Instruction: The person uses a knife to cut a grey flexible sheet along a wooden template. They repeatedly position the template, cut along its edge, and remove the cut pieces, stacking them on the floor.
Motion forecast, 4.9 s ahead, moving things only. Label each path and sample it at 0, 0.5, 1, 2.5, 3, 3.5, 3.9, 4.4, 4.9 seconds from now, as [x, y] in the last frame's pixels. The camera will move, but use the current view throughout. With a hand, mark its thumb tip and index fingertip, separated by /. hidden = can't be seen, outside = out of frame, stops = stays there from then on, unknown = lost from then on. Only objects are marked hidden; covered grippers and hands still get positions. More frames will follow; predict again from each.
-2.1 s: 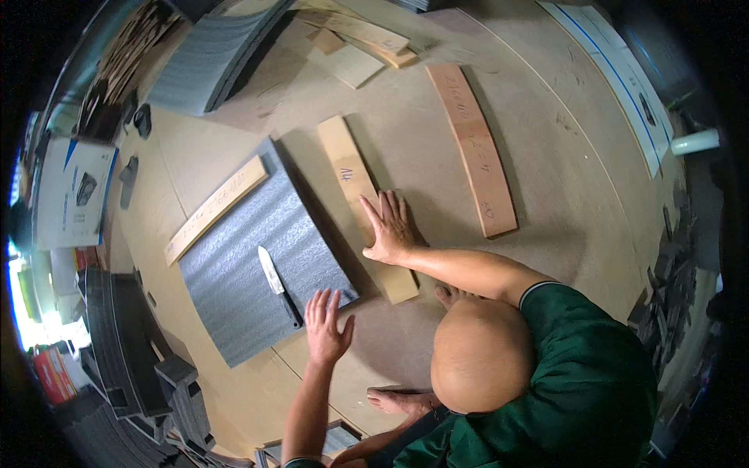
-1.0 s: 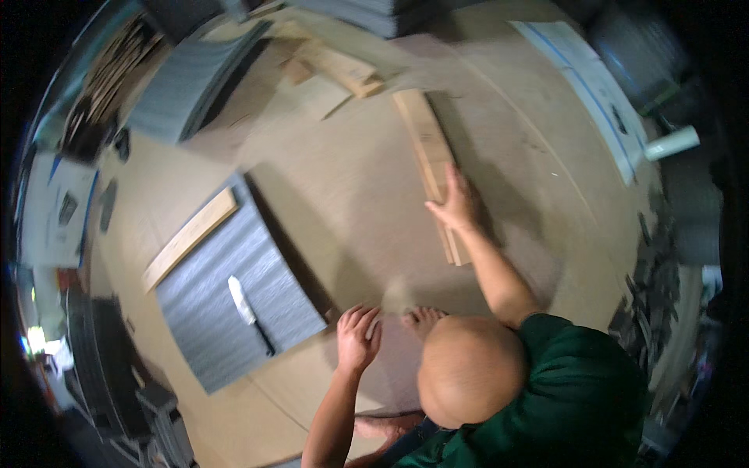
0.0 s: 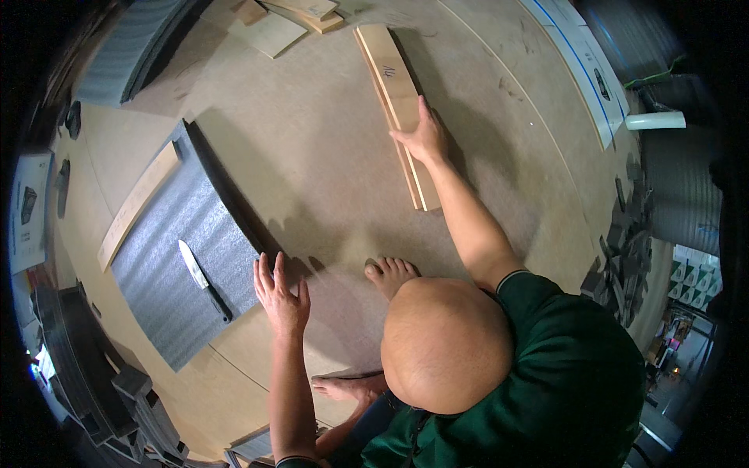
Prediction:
large grey foam sheet: [186, 248] [186, 248] [186, 248] [186, 248] [198, 264] [205, 251] [211, 242] [211, 242] [215, 233]
black-handled knife: [204, 283] [204, 283] [204, 283] [204, 283] [215, 298] [210, 411] [232, 393] stops
pale wooden plank marked 14: [405, 113] [403, 110] [402, 110] [291, 152] stops
left hand: [297, 278]/[279, 253] [305, 281]/[284, 255] [294, 277]/[246, 249] [208, 306]/[188, 315] [237, 306]/[224, 308] [230, 412]/[224, 415] [216, 374]/[198, 385] [150, 243]/[118, 237] [153, 249]/[133, 240]
right hand: [393, 131]/[425, 96] [392, 131]/[424, 93] [393, 129]/[423, 96] [291, 232]/[285, 184] [297, 279]/[296, 274] [311, 207]/[313, 197] [323, 194]/[323, 149] [318, 243]/[346, 228] [304, 240]/[316, 242]

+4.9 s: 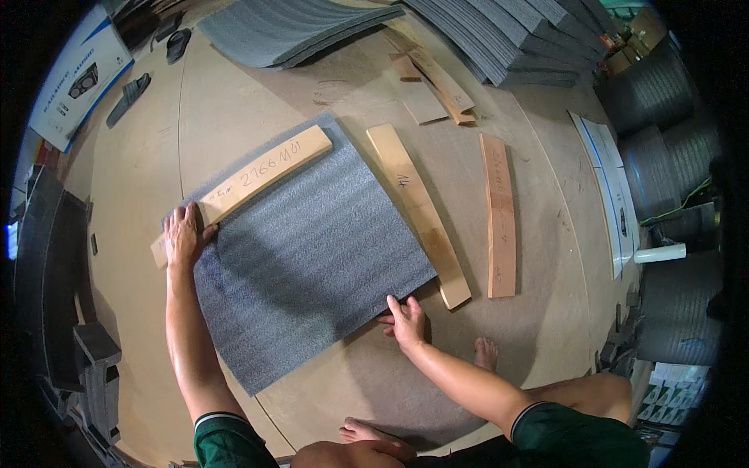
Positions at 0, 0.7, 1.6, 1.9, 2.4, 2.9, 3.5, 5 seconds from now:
wooden template marked 2166: [240, 186] [317, 288] [328, 294] [325, 293] [328, 289] [328, 291] [321, 290] [317, 278]
large grey foam sheet: [304, 252] [256, 284] [244, 285] stops
pale wooden plank marked 14: [421, 215] [421, 215] [502, 214] [506, 230] stops
left hand: [211, 230]/[192, 206] [305, 371]/[277, 343] [318, 407]/[318, 378] [315, 403]/[316, 378] [298, 401]/[305, 378] [298, 400]/[308, 379] [310, 387]/[312, 370] [301, 392]/[307, 371]
right hand: [390, 296]/[394, 301] [347, 228]/[363, 209] [493, 243]/[511, 222] [466, 249]/[491, 224] [314, 292]/[333, 252] [311, 291]/[333, 247] [298, 276]/[319, 228] [299, 282]/[319, 228]

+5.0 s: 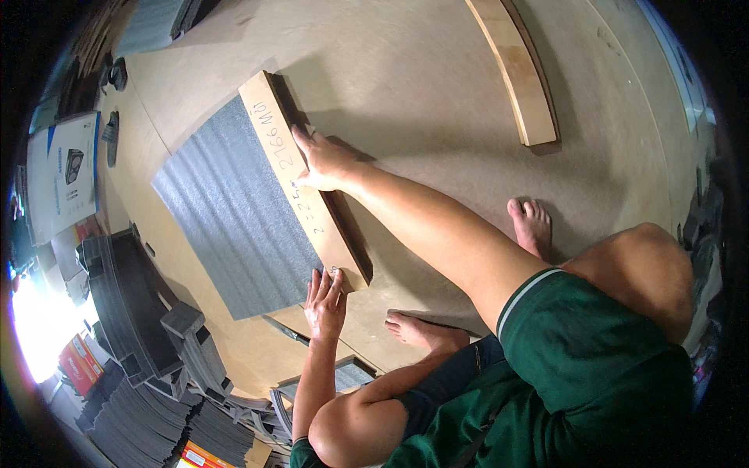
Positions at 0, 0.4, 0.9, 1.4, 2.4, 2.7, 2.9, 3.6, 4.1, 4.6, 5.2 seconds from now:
wooden template marked 2166: [296, 180] [297, 180] [301, 183] [302, 179] [304, 181] [303, 181] [303, 182] [309, 176] [317, 174] [313, 171] [327, 166]
black-handled knife: [290, 332] [290, 332] [290, 332] [290, 332] [290, 332] [290, 332] [290, 332] [290, 332] [309, 335] [283, 332] [254, 109]
left hand: [342, 292]/[339, 270] [340, 291]/[338, 269] [342, 289]/[342, 269] [344, 292]/[344, 273] [343, 287]/[341, 267] [343, 289]/[341, 267] [343, 286]/[342, 266] [360, 291]/[342, 267] [324, 338]/[319, 344] [302, 332]/[297, 328] [270, 125]/[267, 125]
right hand: [297, 187]/[298, 127] [297, 185]/[299, 128] [275, 149]/[247, 96] [254, 92]/[258, 67] [300, 178]/[306, 137] [297, 178]/[305, 136] [299, 178]/[292, 135] [336, 210]/[284, 144] [343, 208]/[293, 139] [345, 216]/[301, 142] [343, 216]/[313, 152]

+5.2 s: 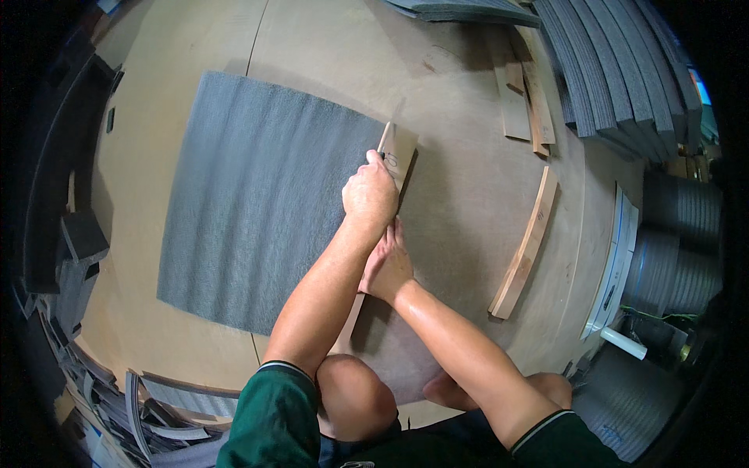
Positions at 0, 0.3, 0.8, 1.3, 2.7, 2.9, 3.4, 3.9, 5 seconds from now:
wooden template marked 2166: [374, 240] [374, 239] [373, 242] [370, 238] [342, 232] [418, 231] [427, 248] [330, 238] [320, 239]
black-handled knife: [382, 150] [382, 149] [376, 170] [325, 323] [279, 257] [280, 263] [253, 272] [261, 283] [261, 283]
grey foam strip: hidden hidden hidden hidden [363, 218] [397, 230] [455, 247] stops
left hand: [377, 175]/[371, 169] [377, 177]/[370, 172] [372, 190]/[362, 193] [325, 344]/[314, 346] [282, 279]/[282, 271] [284, 282]/[283, 272] [268, 298]/[243, 282] [319, 330]/[298, 298] [287, 341]/[301, 318]
right hand: [353, 284]/[373, 221] [354, 283]/[373, 221] [355, 281]/[372, 213] [361, 282]/[377, 207] [335, 239]/[366, 234] [416, 240]/[435, 226] [432, 266]/[422, 251] [320, 244]/[355, 215] [312, 240]/[352, 197]

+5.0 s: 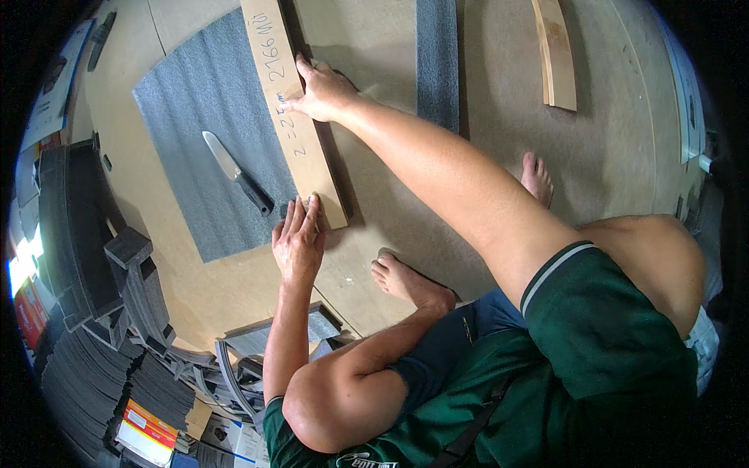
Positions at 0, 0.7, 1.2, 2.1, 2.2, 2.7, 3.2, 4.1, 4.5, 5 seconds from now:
wooden template marked 2166: [287, 105] [288, 107] [284, 108] [281, 106] [281, 106] [288, 109] [296, 101] [315, 88] [304, 92] [303, 101]
black-handled knife: [236, 174] [236, 174] [236, 174] [236, 174] [236, 174] [236, 174] [237, 177] [250, 10] [284, 116] [345, 316]
left hand: [316, 231]/[313, 195] [314, 233]/[314, 198] [312, 232]/[310, 200] [311, 233]/[308, 200] [311, 234]/[309, 200] [322, 233]/[312, 199] [250, 185]/[239, 195] [269, 28]/[268, 34] [302, 134]/[297, 143] [355, 318]/[349, 319]
right hand: [281, 111]/[302, 54] [294, 117]/[305, 61] [291, 113]/[267, 75] [306, 146]/[266, 79] [307, 147]/[266, 79] [314, 145]/[268, 78] [324, 142]/[278, 70] [327, 146]/[298, 77] [328, 139]/[291, 69] [330, 141]/[285, 66]

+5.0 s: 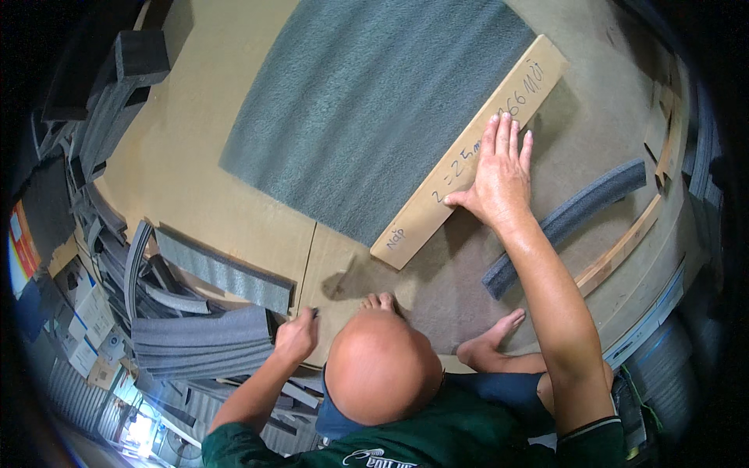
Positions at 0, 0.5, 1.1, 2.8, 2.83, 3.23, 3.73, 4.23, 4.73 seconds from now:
wooden template marked 2166: [473, 152] [467, 150] [560, 182] [442, 135] [443, 134] [445, 132] [444, 132] [445, 130] [440, 126]
black-handled knife: [314, 312] [371, 137] [380, 134] [345, 139] stops
grey foam strip: hidden hidden [540, 163] [558, 202] stops
left hand: [317, 317]/[308, 311] [376, 156]/[382, 153] [378, 155]/[380, 145] [369, 243]/[395, 217] [370, 242]/[395, 218] [370, 239]/[396, 220] [376, 236]/[395, 221] [374, 238]/[390, 221] [361, 239]/[387, 221]
right hand: [450, 198]/[497, 116] [444, 176]/[500, 151] [555, 186]/[561, 182] [437, 146]/[485, 106] [437, 147]/[484, 106] [437, 144]/[483, 103] [436, 146]/[479, 107] [433, 153]/[482, 110] [436, 143]/[456, 78]

